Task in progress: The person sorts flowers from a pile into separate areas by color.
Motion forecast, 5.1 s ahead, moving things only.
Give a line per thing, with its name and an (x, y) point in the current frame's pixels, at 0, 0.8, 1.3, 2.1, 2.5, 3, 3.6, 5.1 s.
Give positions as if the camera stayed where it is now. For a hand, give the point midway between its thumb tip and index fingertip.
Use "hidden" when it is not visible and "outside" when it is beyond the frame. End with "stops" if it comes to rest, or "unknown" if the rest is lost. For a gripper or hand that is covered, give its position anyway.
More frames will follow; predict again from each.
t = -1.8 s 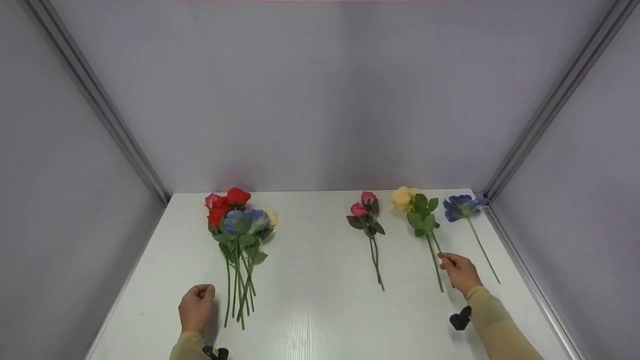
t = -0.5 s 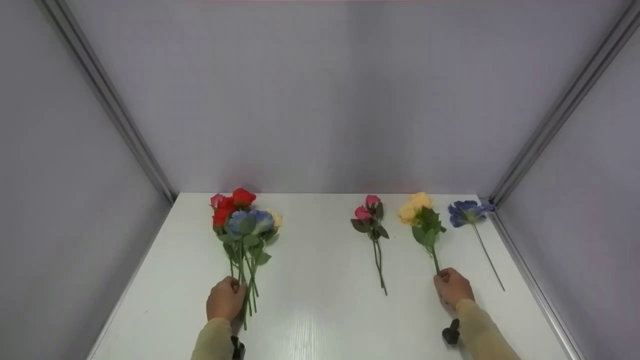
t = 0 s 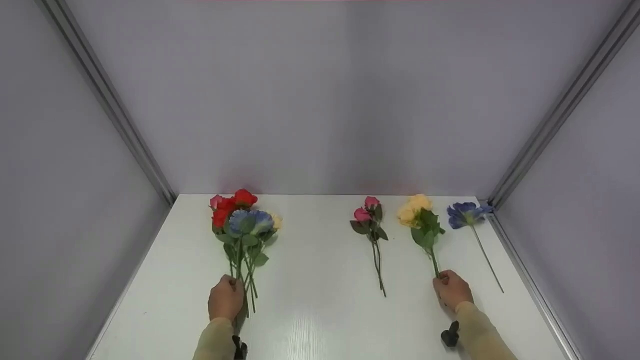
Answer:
red rose with long leafy stem: (236, 232) (224, 221) (270, 221) (319, 223) (333, 235) stops
left hand: (237, 283) (224, 265) (282, 257) (331, 262) (282, 265) (239, 283) (246, 290) (240, 288)
right hand: (435, 279) (439, 277) (382, 274) (331, 300) (342, 296) (329, 302) stops

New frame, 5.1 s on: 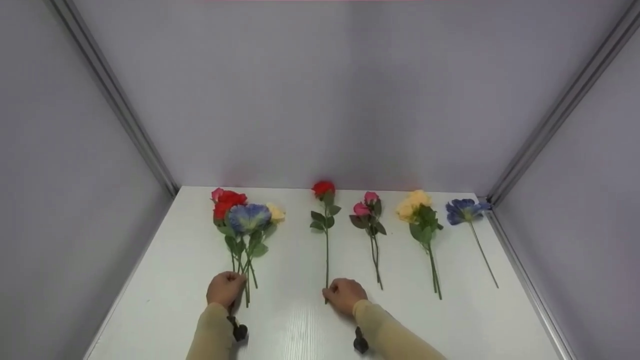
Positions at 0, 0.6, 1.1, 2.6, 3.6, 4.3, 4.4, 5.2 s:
yellow rose: (259, 243) (260, 243) (279, 252) (353, 226) (437, 216) (427, 232) stops
light blue flower: (248, 230) (248, 230) (248, 230) (248, 230) (256, 233) (256, 233) (257, 233) (262, 232)
left hand: (240, 279) (237, 276) (275, 277) (248, 280) (243, 284) stops
right hand: (325, 294) (326, 295) (322, 295) (405, 261) (460, 264) (439, 286) (436, 286) (434, 291)

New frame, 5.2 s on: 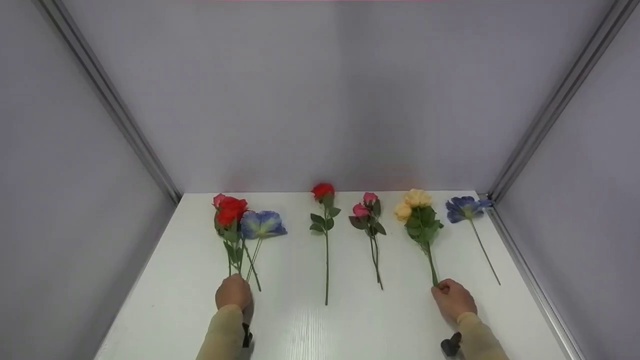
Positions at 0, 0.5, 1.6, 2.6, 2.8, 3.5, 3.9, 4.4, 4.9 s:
light blue flower: (261, 237) (264, 240) (338, 223) (387, 218) (401, 217) (476, 211) (481, 199) (470, 212) (474, 214)
left hand: (243, 286) (253, 281) (337, 271) (358, 284) (341, 288) (242, 290) (219, 284) (220, 291) (220, 292)
right hand: (434, 290) (435, 287) (372, 278) (385, 267) (408, 260) (494, 244) (503, 232) (487, 255) (493, 260)

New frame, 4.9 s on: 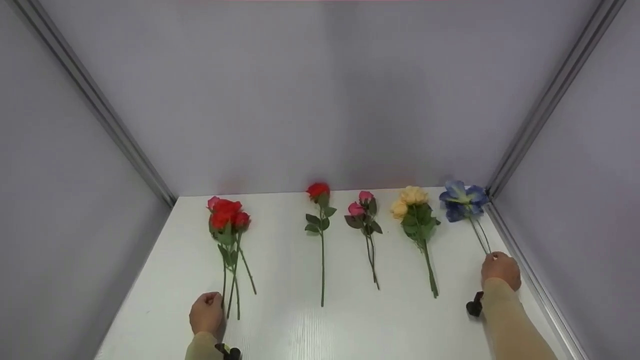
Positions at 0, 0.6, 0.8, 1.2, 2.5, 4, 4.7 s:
light blue flower: (471, 210) (465, 213) (466, 212) (473, 209) (467, 211) (458, 216) (458, 216)
red rose with light leaves: (229, 246) (229, 246) (229, 246) (229, 246) (229, 246) (234, 224) (311, 223)
left hand: (216, 296) (215, 297) (215, 297) (215, 296) (217, 294) (236, 250) (317, 252)
right hand: (491, 257) (490, 262) (486, 261) (482, 257) (482, 262) (449, 242) (337, 266)

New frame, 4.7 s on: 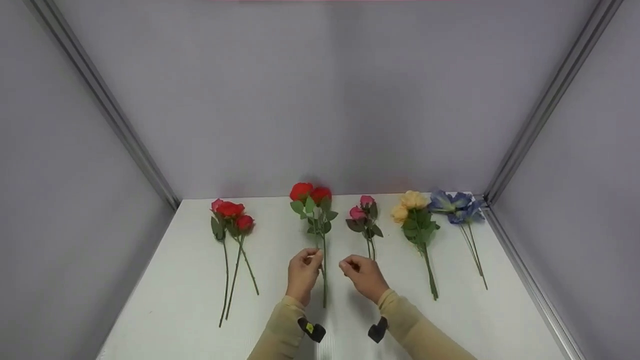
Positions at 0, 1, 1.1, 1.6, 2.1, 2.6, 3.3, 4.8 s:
red rose with light leaves: (314, 225) (322, 230) (324, 231) (322, 234) (317, 238) (308, 244) (316, 239) (310, 243)
pink rose with dark leaves: (223, 241) (223, 241) (223, 241) (223, 241) (223, 241) (223, 241) (223, 240) (200, 226)
left hand: (320, 252) (282, 263) (262, 264) (220, 279) (226, 286) (226, 285) (223, 287) (202, 256)
right hand: (339, 266) (334, 281) (334, 280) (328, 281) (327, 284) (319, 290) (323, 286) (325, 285)

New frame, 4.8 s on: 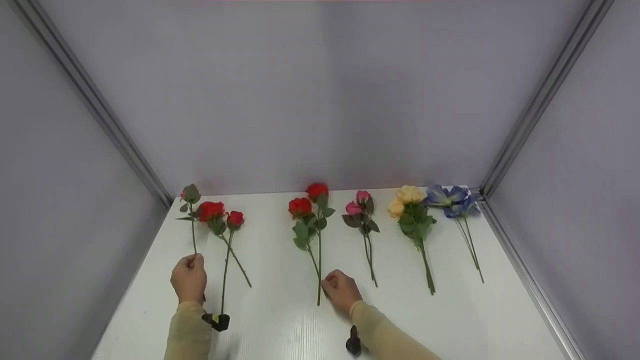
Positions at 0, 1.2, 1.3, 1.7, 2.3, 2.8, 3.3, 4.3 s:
pink rose with dark leaves: (193, 224) (346, 211) (354, 216) (358, 204) (370, 222) (367, 226) stops
left hand: (196, 255) (327, 264) (334, 266) (341, 271) (259, 265) (213, 283) stops
right hand: (322, 282) (328, 259) (332, 260) (345, 261) (375, 261) (371, 262) stops

